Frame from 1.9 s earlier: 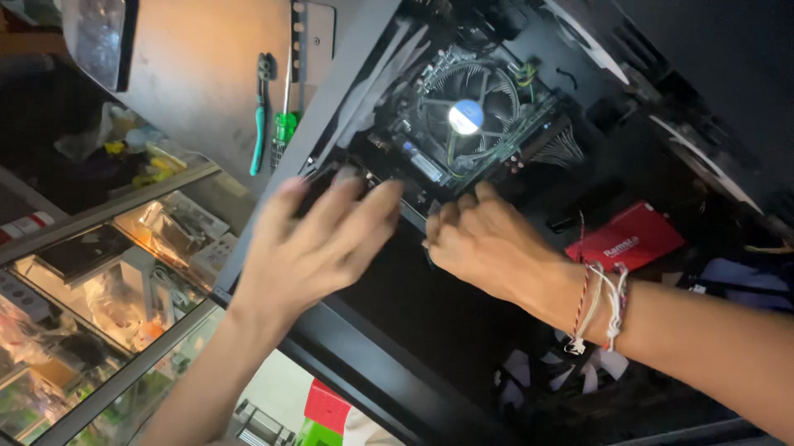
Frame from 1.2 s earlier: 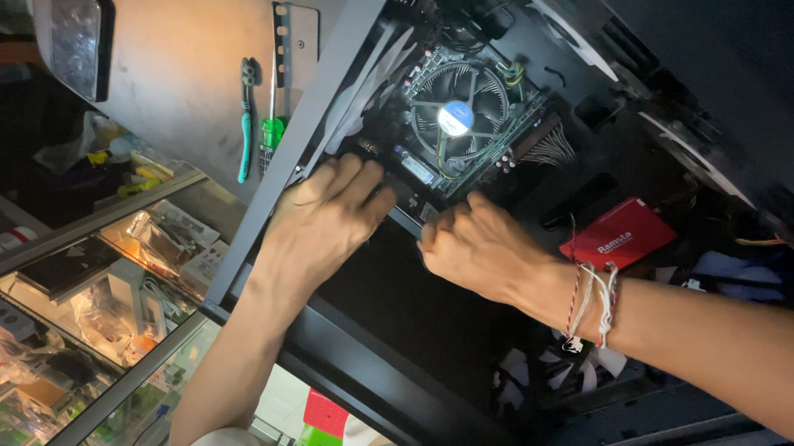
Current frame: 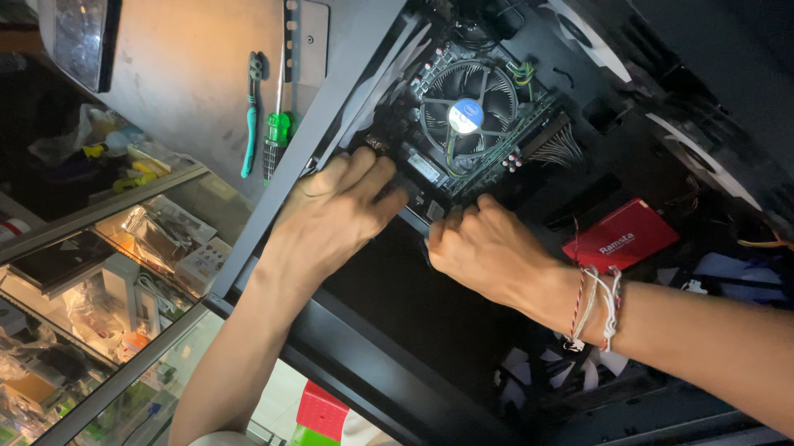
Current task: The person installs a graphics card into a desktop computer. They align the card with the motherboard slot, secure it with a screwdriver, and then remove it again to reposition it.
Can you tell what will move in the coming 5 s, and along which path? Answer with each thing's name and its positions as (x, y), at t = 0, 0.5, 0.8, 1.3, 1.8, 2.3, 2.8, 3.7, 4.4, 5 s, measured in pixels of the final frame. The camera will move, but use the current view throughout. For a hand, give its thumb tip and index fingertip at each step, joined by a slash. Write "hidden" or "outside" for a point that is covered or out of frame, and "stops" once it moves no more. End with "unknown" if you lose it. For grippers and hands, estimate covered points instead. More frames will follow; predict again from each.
small black graphics card with fan: (406, 202) (407, 202) (407, 201) (406, 201) (405, 200) (406, 199) (393, 191) stops
left hand: (377, 191)/(387, 197) (376, 187)/(383, 199) (378, 187)/(387, 197) (375, 191)/(388, 195) (376, 193)/(383, 204) (373, 188)/(378, 205) (433, 325)/(412, 318) (428, 309)/(406, 315) (423, 312)/(410, 308) (428, 304)/(410, 306)
right hand: (459, 239)/(452, 235) (465, 237)/(451, 236) (458, 240)/(450, 235) (451, 240)/(443, 234) (423, 261)/(456, 262) (517, 269)/(513, 276) (529, 274)/(525, 273) (523, 283)/(523, 268) (529, 273)/(452, 205) (519, 297)/(531, 267)

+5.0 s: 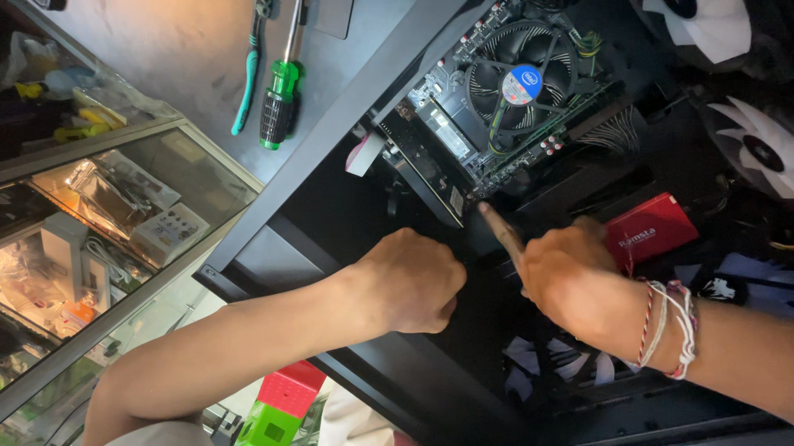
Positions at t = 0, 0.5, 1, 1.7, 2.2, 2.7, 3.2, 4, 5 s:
small black graphics card with fan: (419, 168) (419, 168) (419, 168) (436, 179) (439, 179) (443, 172) (439, 172) (437, 174) (420, 170)
left hand: (453, 291)/(431, 293) (453, 292)/(430, 293) (453, 294)/(437, 283) (409, 172)/(418, 179) (409, 173)/(418, 176) (409, 167)/(426, 174) (418, 172)/(429, 177) (398, 178)/(432, 169) (382, 161)/(394, 172)
right hand: (529, 287)/(541, 258) (538, 282)/(529, 247) (546, 281)/(515, 241) (571, 287)/(480, 203) (538, 252)/(499, 228) (544, 275)/(482, 205) (551, 272)/(481, 208) (536, 257)/(490, 219) (455, 223)/(486, 224)

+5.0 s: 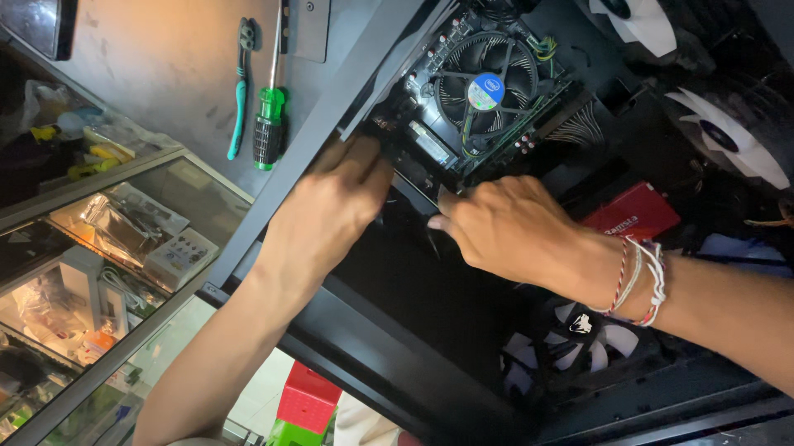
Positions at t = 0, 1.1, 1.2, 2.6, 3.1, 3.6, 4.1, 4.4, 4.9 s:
small black graphics card with fan: (403, 176) (408, 181) (407, 181) (439, 179) (435, 202) (430, 184) (427, 179) (415, 169) (417, 163)
left hand: (360, 169)/(371, 179) (372, 168)/(376, 181) (368, 172)/(375, 181) (402, 198)/(412, 217) (392, 201)/(406, 215) (409, 194)/(427, 196) (386, 181)/(416, 183) (373, 143)/(393, 157) (383, 132)/(391, 152)
right hand: (438, 223)/(470, 222) (438, 215)/(472, 225) (439, 216)/(468, 224) (470, 218)/(479, 210) (465, 268)/(462, 209) (459, 257)/(444, 194) (441, 245)/(480, 225) (438, 232)/(454, 217) (441, 223)/(463, 212)

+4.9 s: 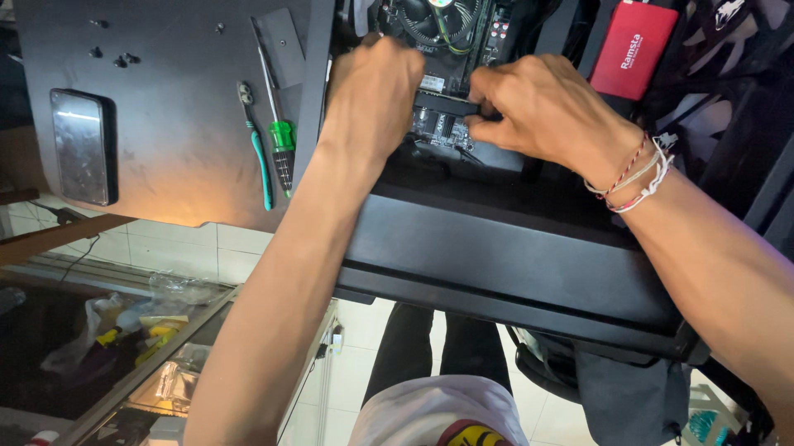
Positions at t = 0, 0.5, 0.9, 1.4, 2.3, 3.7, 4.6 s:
small black graphics card with fan: (428, 102) (430, 101) (430, 100) (449, 85) (496, 61) (454, 60) (239, 33)
left hand: (387, 88)/(402, 98) (394, 95)/(407, 95) (395, 101)/(403, 98) (406, 99)/(413, 80) (462, 73)/(475, 36) (427, 104)/(417, 108) (109, 71)/(109, 22)
right hand: (478, 122)/(491, 101) (479, 121)/(493, 103) (482, 123)/(489, 104) (514, 94)/(523, 74) (555, 26)/outside (525, 109)/(531, 65) (395, 30)/outside

